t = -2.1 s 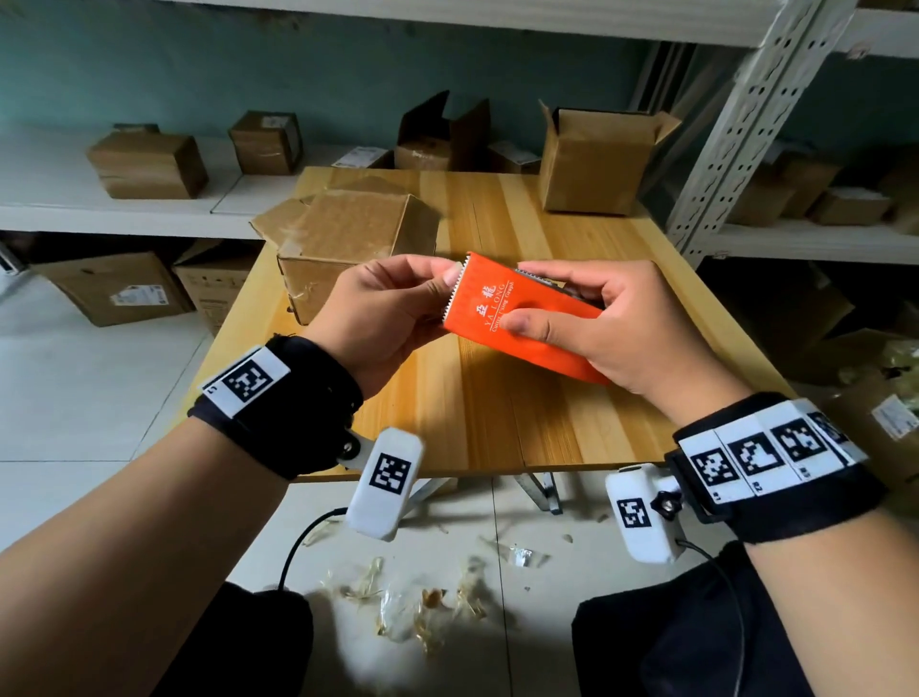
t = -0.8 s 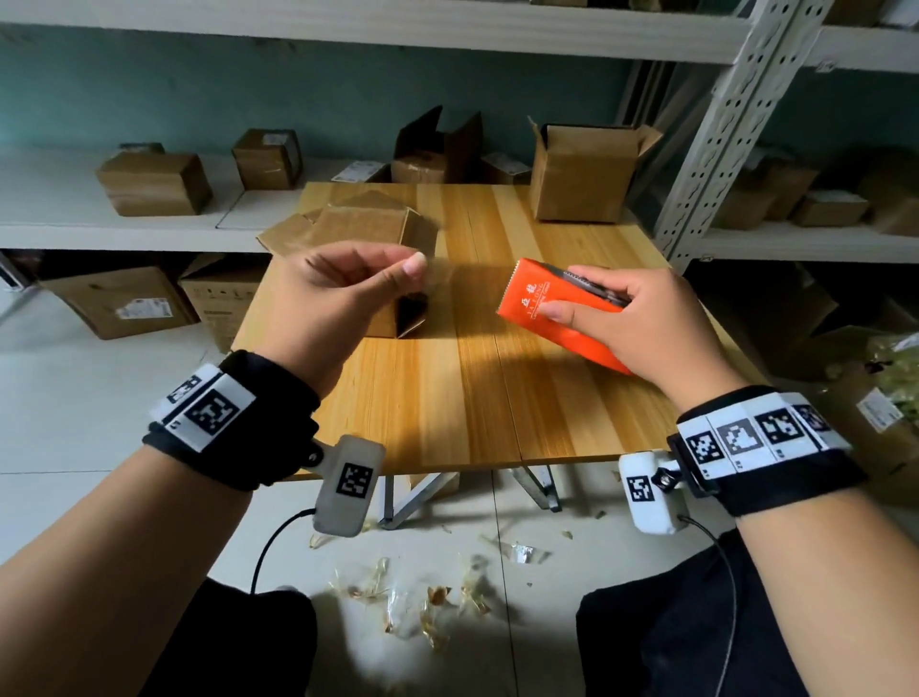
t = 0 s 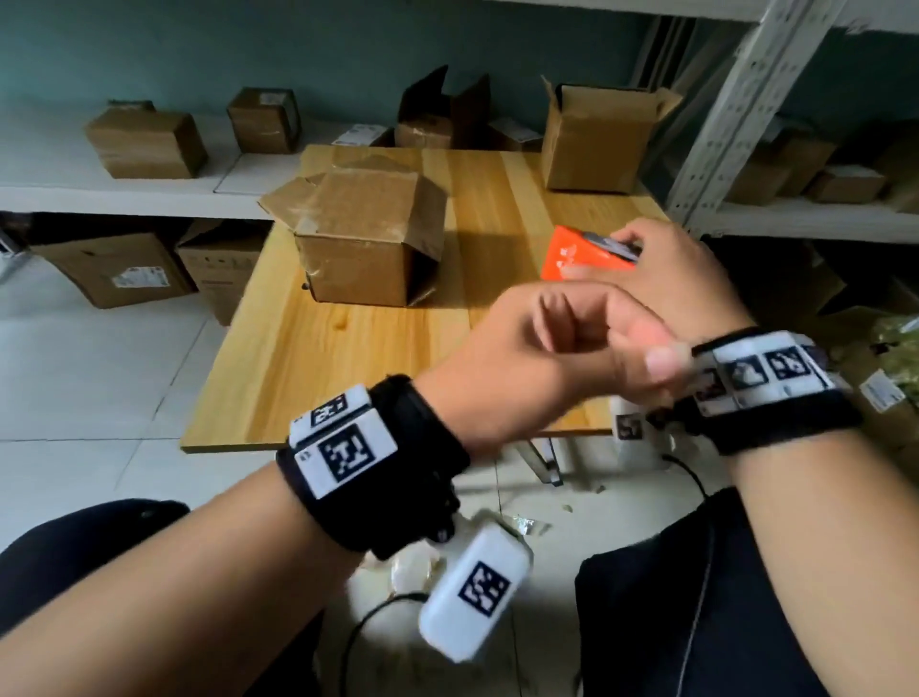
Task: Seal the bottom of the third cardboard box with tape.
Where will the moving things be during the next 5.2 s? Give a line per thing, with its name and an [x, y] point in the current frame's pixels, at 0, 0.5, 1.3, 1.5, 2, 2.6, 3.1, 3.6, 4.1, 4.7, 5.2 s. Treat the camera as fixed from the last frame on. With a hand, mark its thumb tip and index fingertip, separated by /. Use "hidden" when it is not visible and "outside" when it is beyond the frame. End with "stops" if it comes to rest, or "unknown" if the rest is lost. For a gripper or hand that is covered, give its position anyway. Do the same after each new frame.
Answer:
orange tape dispenser: [610, 262] [643, 293] stops
small brown cardboard box: [369, 237] [369, 237] [400, 215] [406, 209] [367, 209] [367, 210] [434, 220] [475, 244] [483, 250] [471, 244] [471, 244]
strip of clear tape: [694, 374] [264, 163] [317, 195] [348, 194] [304, 187] [263, 176] [374, 194] [402, 169] [457, 196] [461, 237] [470, 264]
left hand: [649, 376]/[656, 372] [245, 144]/[225, 149] [312, 186]/[299, 201] [343, 184]/[331, 200] [295, 174]/[290, 193] [252, 158]/[251, 171] [371, 177]/[364, 195] [392, 160]/[388, 164] [460, 166]/[463, 171] [484, 201]/[487, 205] [496, 232]/[500, 232]
right hand: [562, 267]/[604, 257] [458, 237]/[472, 201] [432, 292]/[444, 212] [435, 274]/[442, 218] [423, 225]/[422, 177] [410, 235]/[395, 170] [474, 185]/[492, 160] [498, 248]/[487, 217] [480, 240]/[482, 240] [519, 226]/[485, 211] [517, 227]/[485, 205]

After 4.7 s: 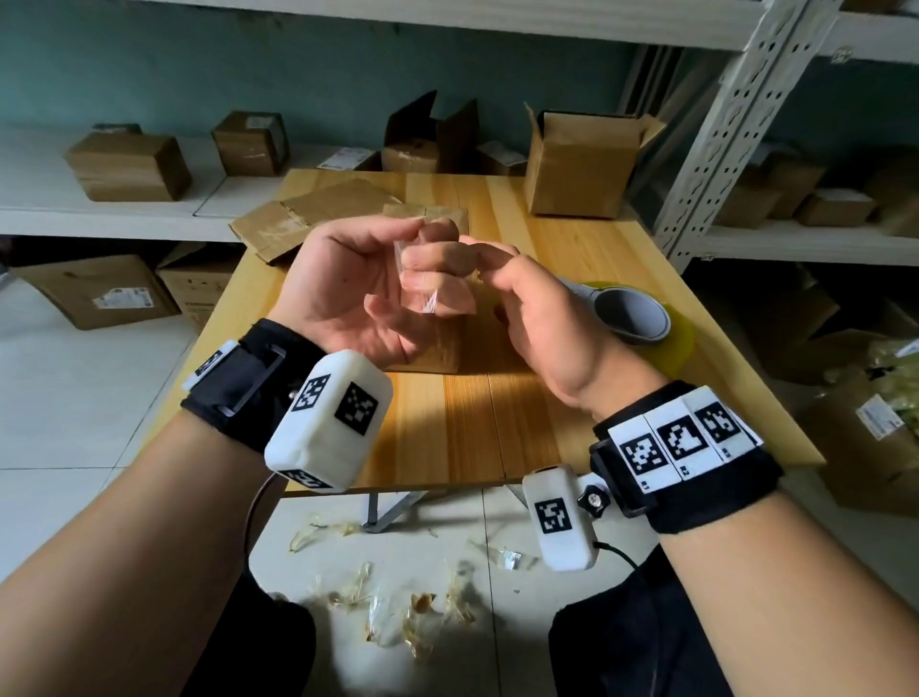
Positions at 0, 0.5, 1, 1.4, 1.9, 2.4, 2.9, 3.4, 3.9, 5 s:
small brown cardboard box: [428, 295] [428, 295] [428, 295] [428, 295] [428, 295] [428, 295] [428, 295] [428, 295] [386, 275] [400, 285]
strip of clear tape: [418, 276] [426, 306] [419, 304] [408, 294] [420, 280] [414, 273] [393, 263] [390, 268] [400, 272] [424, 284]
left hand: [443, 238]/[444, 243] [455, 271]/[457, 272] [455, 263]/[445, 268] [434, 256]/[433, 259] [421, 253]/[421, 255] [364, 232]/[346, 238] [337, 211]/[322, 216] [339, 213]/[313, 233] [345, 232]/[338, 246] [359, 258]/[374, 266]
right hand: [483, 263]/[453, 243] [480, 265]/[454, 236] [476, 256]/[431, 252] [480, 265]/[444, 248] [470, 260]/[442, 244] [475, 263]/[449, 250] [453, 255]/[431, 262] [462, 246]/[441, 266] [441, 249]/[434, 234] [475, 251]/[482, 268]

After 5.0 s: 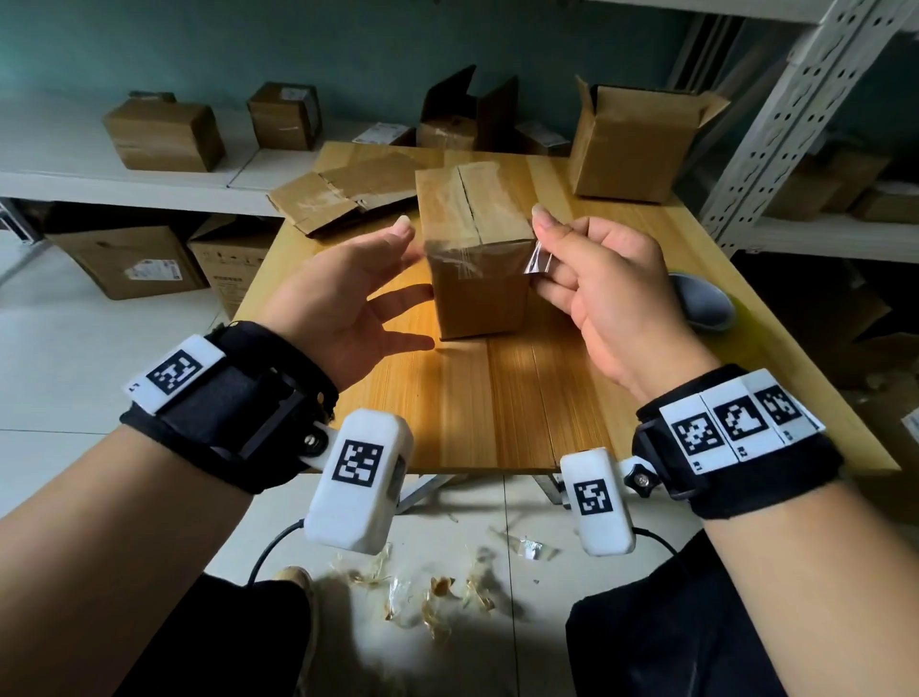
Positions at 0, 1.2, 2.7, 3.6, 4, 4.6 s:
left hand: [414, 227]/[428, 237] [424, 249]/[432, 250] [430, 244]/[440, 251] [428, 215]/[438, 266] [434, 219]/[433, 264] [434, 235]/[432, 247]
right hand: [536, 225]/[544, 244] [541, 229]/[550, 250] [537, 239]/[537, 244] [528, 232]/[522, 281] [520, 244]/[514, 282] [513, 241]/[512, 269]

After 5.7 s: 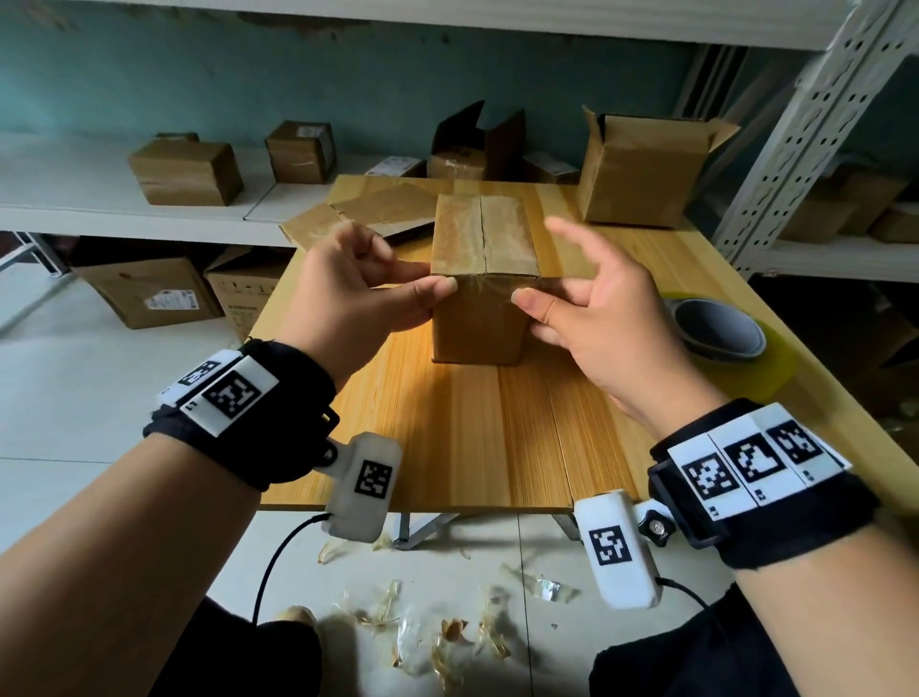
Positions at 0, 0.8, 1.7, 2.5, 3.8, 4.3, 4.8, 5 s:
small brown cardboard box: [482, 280] [483, 276] [492, 241] [496, 276] [503, 297] [509, 330] [503, 253] [494, 237]
strip of clear tape: [484, 285] [488, 277] [532, 253] hidden hidden hidden hidden hidden
left hand: [446, 286]/[405, 264] [481, 284]/[451, 256] [463, 230]/[376, 178] [499, 246]/[435, 186] [492, 215]/[474, 179] [498, 236]/[476, 236] [508, 305]/[479, 249] [497, 272]/[361, 157]
right hand: [521, 295]/[539, 233] [520, 279]/[514, 292] [598, 210]/[567, 191] [598, 238]/[629, 168] [581, 230]/[595, 308] [576, 203]/[552, 268] [561, 247]/[599, 195] [546, 259]/[591, 193]

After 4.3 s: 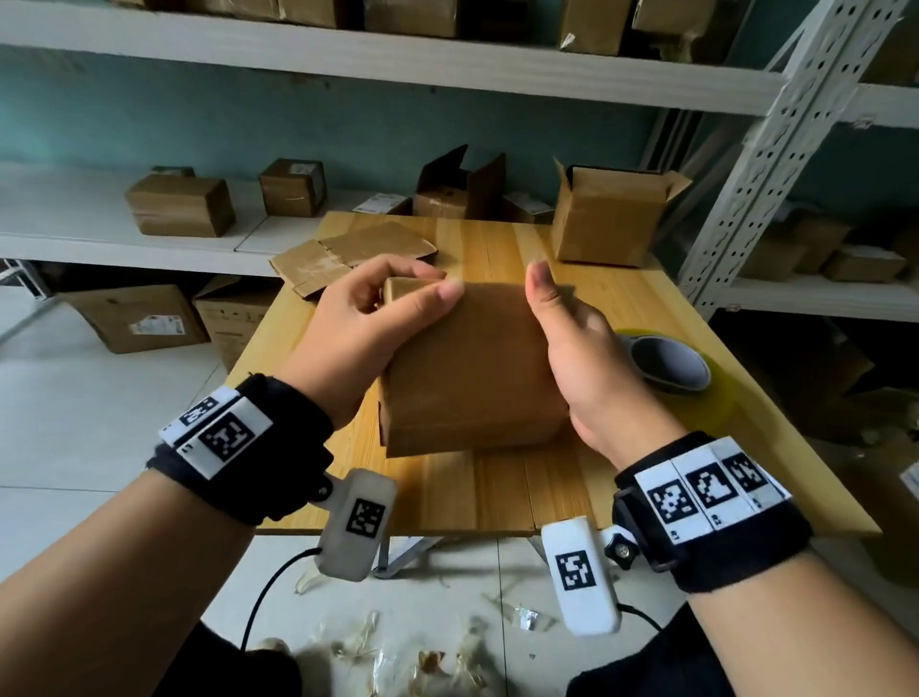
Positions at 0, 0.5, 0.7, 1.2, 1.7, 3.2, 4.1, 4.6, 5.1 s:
small brown cardboard box: [474, 366] [469, 297] [462, 282] [465, 288] [468, 285] [477, 191] [453, 232] [481, 279] [495, 210]
left hand: [461, 285]/[445, 283] [471, 345]/[448, 294] [462, 315]/[344, 210] [457, 282]/[376, 205] [416, 253]/[369, 202] [406, 250]/[374, 190] [459, 243]/[409, 180] [426, 258]/[429, 277] [419, 244]/[428, 233]
right hand: [530, 258]/[514, 310] [520, 293]/[557, 246] [507, 303]/[550, 244] [477, 284]/[538, 250] [536, 278]/[561, 242] [551, 275]/[555, 250] [519, 282]/[557, 270] [528, 272]/[584, 227] [571, 262]/[573, 254]

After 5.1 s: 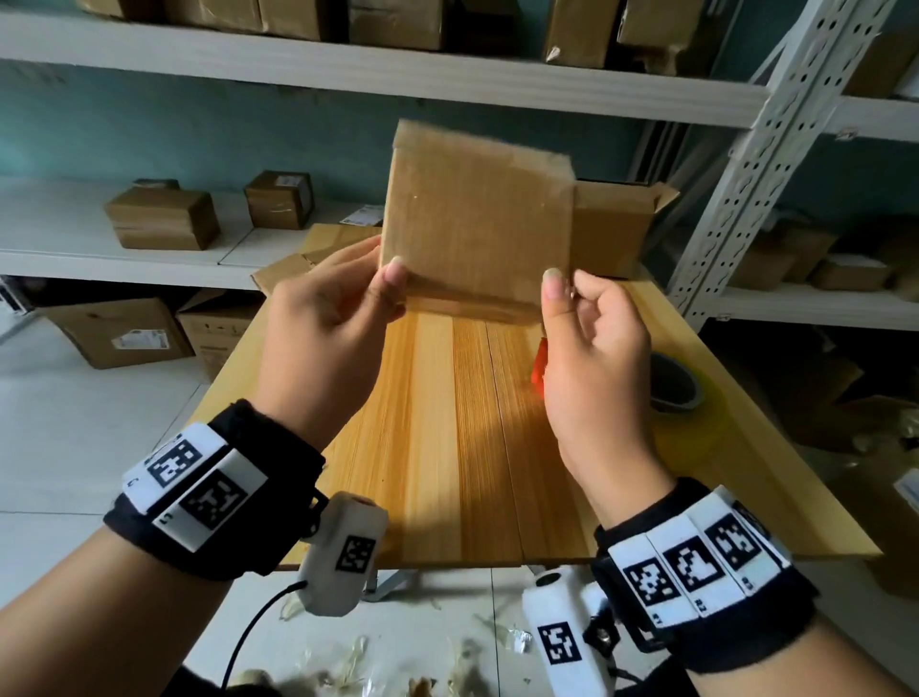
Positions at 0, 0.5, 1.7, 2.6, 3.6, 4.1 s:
small brown cardboard box: [478, 226] [458, 275] [441, 334] [441, 334] [605, 227] [612, 253]
left hand: [398, 262]/[409, 250] [380, 337]/[398, 323] [295, 284]/[330, 313] [318, 316]/[349, 326] [545, 216]/[563, 236] [557, 242]/[561, 260]
right hand: [557, 279]/[560, 270] [506, 304]/[527, 269] [552, 268]/[542, 295] [558, 268]/[539, 306] [674, 161]/[642, 213] [666, 206]/[653, 250]

